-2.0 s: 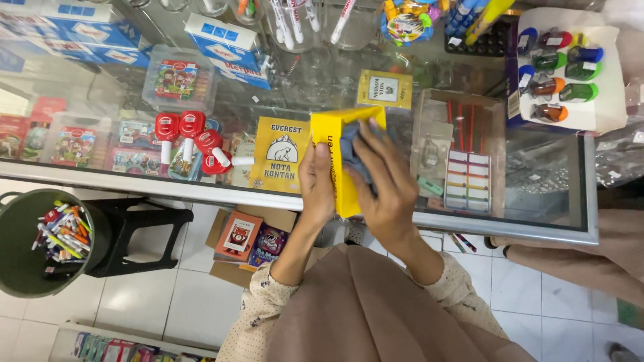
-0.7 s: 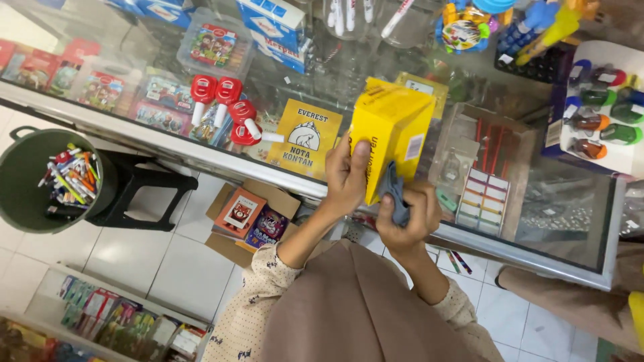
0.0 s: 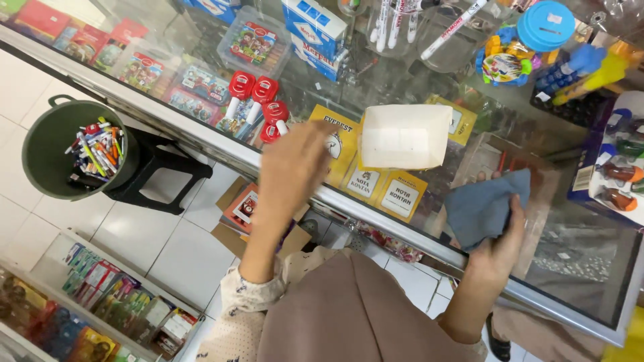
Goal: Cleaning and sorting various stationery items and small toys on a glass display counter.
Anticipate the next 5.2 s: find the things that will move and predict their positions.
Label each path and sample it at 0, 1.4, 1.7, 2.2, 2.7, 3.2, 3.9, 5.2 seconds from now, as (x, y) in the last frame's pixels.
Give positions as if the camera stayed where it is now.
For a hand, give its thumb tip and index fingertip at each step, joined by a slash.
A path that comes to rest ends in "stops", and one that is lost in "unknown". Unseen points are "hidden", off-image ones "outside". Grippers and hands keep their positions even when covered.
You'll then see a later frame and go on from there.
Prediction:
blue-grey cleaning cloth: (483, 207) (479, 244) (470, 231) (499, 256) (543, 268) (638, 325) (536, 267) (459, 215)
red correction fluid bottle with white cap: (278, 116) (474, 240) (467, 229) (453, 258) (440, 277) (452, 256) (429, 250) (417, 235)
left hand: (329, 154)/(334, 133) (452, 262)/(462, 244) (455, 251)/(471, 233) (435, 257)/(439, 232) (425, 253)/(419, 252) (436, 245)/(441, 238) (467, 264)/(467, 248) (415, 245)/(416, 220)
right hand: (513, 197)/(508, 177) (478, 256)/(504, 231) (471, 246)/(501, 227) (465, 252)/(488, 216) (555, 282)/(498, 261) (620, 306)/(584, 304) (519, 272)/(540, 250) (451, 220)/(497, 190)

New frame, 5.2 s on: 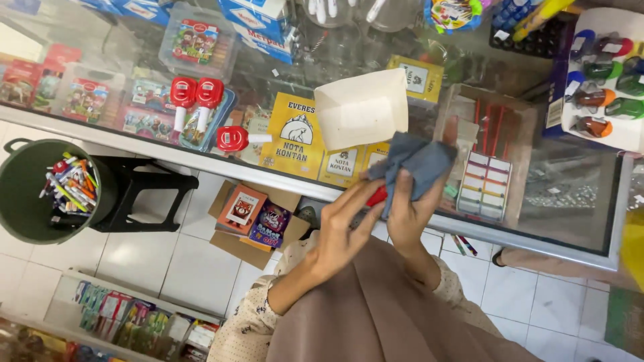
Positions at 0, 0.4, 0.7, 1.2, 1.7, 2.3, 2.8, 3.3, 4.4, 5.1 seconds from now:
yellow cardboard box with white interior: (362, 109) (362, 109) (362, 109) (362, 109) (362, 109) (362, 109) (362, 109) (362, 109) (378, 102) (370, 96)
blue-grey cleaning cloth: (415, 167) (457, 146) (429, 164) (427, 168) (381, 191) (420, 197) (493, 144) (461, 109) stops
red correction fluid bottle with white cap: (377, 195) (378, 193) (380, 205) (390, 217) (392, 162) (373, 182) (344, 167) (368, 144) (345, 85) (335, 80)
red correction fluid bottle with white cap: (238, 139) (238, 139) (238, 139) (238, 139) (238, 139) (238, 139) (238, 139) (238, 139) (238, 139) (241, 122)
left hand: (381, 206)/(378, 181) (376, 206)/(368, 183) (389, 204)/(376, 190) (385, 210)/(378, 197) (376, 199)/(375, 171) (358, 184)/(369, 167) (351, 180)/(351, 156) (365, 161)/(356, 130) (360, 147)/(323, 75) (249, 141)/(239, 115)
right hand: (408, 173)/(453, 133) (493, 146)/(448, 112) (421, 162)/(403, 163) (427, 160)/(409, 158) (413, 192)/(424, 137) (423, 181)/(409, 147) (502, 134)/(497, 118) (435, 132)/(437, 90) (350, 92)/(355, 70) (377, 101)/(385, 72)

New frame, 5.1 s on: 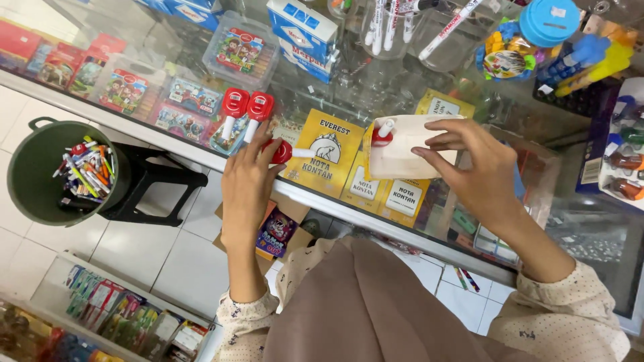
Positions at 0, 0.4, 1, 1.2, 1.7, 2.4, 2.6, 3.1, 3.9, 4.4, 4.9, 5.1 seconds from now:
blue-grey cleaning cloth: (516, 181) (516, 181) (516, 181) (516, 181) (516, 181) (516, 181) (516, 181) (516, 181) (516, 181) (497, 178) (499, 203) (405, 201)
red correction fluid bottle with white cap: (282, 152) (283, 155) (304, 150) (364, 163) (419, 136) (384, 144) (384, 143) (384, 143) (381, 147) stops
red correction fluid bottle with white cap: (259, 110) (259, 110) (259, 110) (259, 110) (259, 110) (259, 110) (259, 110) (259, 110) (261, 103) (297, 145) (367, 195) (394, 198)
left hand: (282, 169)/(277, 142) (288, 170)/(271, 145) (308, 164)/(296, 146) (349, 181)/(349, 171) (396, 190)/(357, 131) (386, 183)/(372, 121) (385, 183)/(371, 121) (386, 183)/(371, 121) (266, 125)/(248, 109) (288, 150)/(275, 141) (357, 194)/(352, 177) (382, 212)/(386, 190)
right hand: (418, 153)/(431, 129) (421, 149)/(429, 122) (397, 140)/(396, 118) (409, 157)/(396, 132) (430, 134)/(439, 110) (389, 148)/(397, 128) (389, 154)/(399, 131) (390, 155)/(394, 135) (439, 180)/(441, 156) (469, 195)/(495, 157) (509, 215)/(504, 198) (395, 225)/(412, 180)

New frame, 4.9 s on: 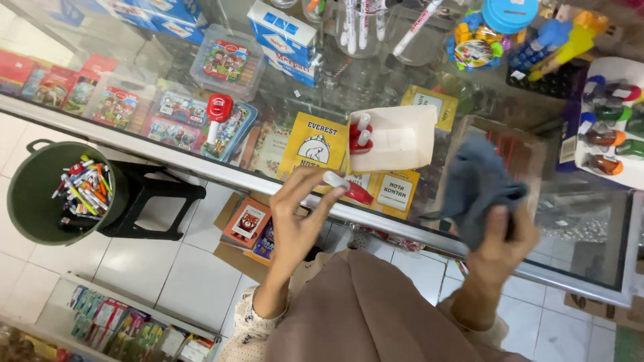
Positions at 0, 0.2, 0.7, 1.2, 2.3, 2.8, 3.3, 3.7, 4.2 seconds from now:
blue-grey cleaning cloth: (479, 191) (386, 189) (386, 209) (385, 206) (371, 200) (346, 193) (320, 189) (364, 216) (516, 213)
red correction fluid bottle with white cap: (352, 190) (380, 192) (382, 204) (382, 213) (348, 194) (337, 180) (302, 190) (330, 198) (412, 207)
left hand: (342, 190)/(337, 173) (368, 207)/(370, 184) (387, 218)/(370, 197) (364, 222)/(372, 209) (345, 209)/(337, 196) (329, 201)/(316, 175) (309, 191)/(311, 177) (326, 200)/(332, 186) (402, 212)/(407, 191)
right hand: (494, 205)/(489, 189) (382, 219)/(396, 175) (403, 199)/(387, 190) (419, 203)/(401, 183) (385, 180)/(377, 171) (347, 196)/(360, 161) (349, 195)/(338, 172) (367, 203)/(373, 179) (425, 212)/(437, 173)

